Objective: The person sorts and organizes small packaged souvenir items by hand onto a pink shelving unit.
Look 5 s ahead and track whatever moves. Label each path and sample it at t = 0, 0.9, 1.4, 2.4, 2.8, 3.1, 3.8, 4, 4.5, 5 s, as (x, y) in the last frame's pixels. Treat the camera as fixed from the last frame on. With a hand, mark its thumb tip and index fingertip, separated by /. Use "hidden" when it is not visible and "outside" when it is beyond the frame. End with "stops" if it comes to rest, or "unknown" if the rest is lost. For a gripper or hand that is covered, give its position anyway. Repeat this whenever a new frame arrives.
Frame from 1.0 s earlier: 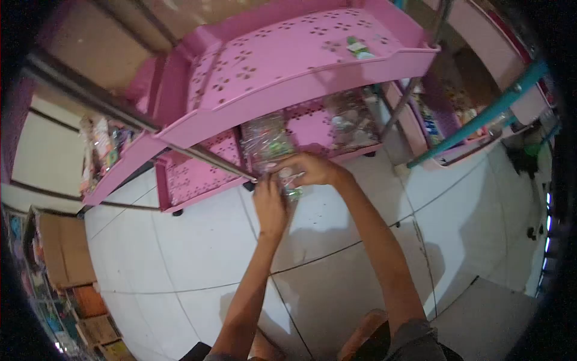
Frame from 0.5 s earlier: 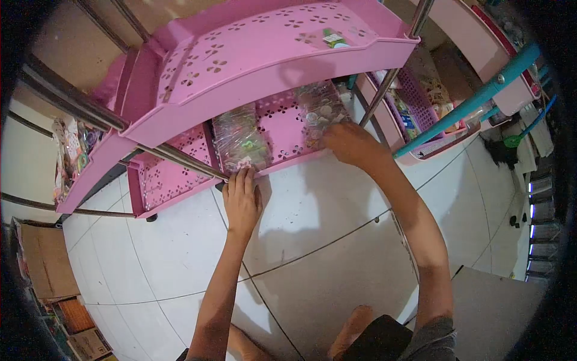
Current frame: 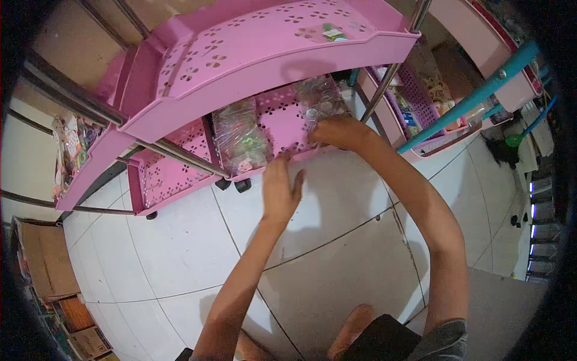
green and white souvenir packet: (334, 33) (334, 33) (327, 28) (145, 237) (355, 154) hidden hidden hidden hidden hidden
blue and yellow souvenir packet: hidden hidden (97, 139) (97, 139) (97, 139) (97, 139) (97, 139) (93, 145) (65, 156) (282, 136)
left hand: (302, 173)/(290, 153) (306, 107)/(293, 83) (335, 50)/(308, 31) (94, 307)/(91, 258) (48, 274)/(56, 251) (45, 267)/(54, 247) (46, 265)/(51, 249) (42, 267)/(47, 250) (35, 283)/(29, 263) (32, 270)/(33, 256)

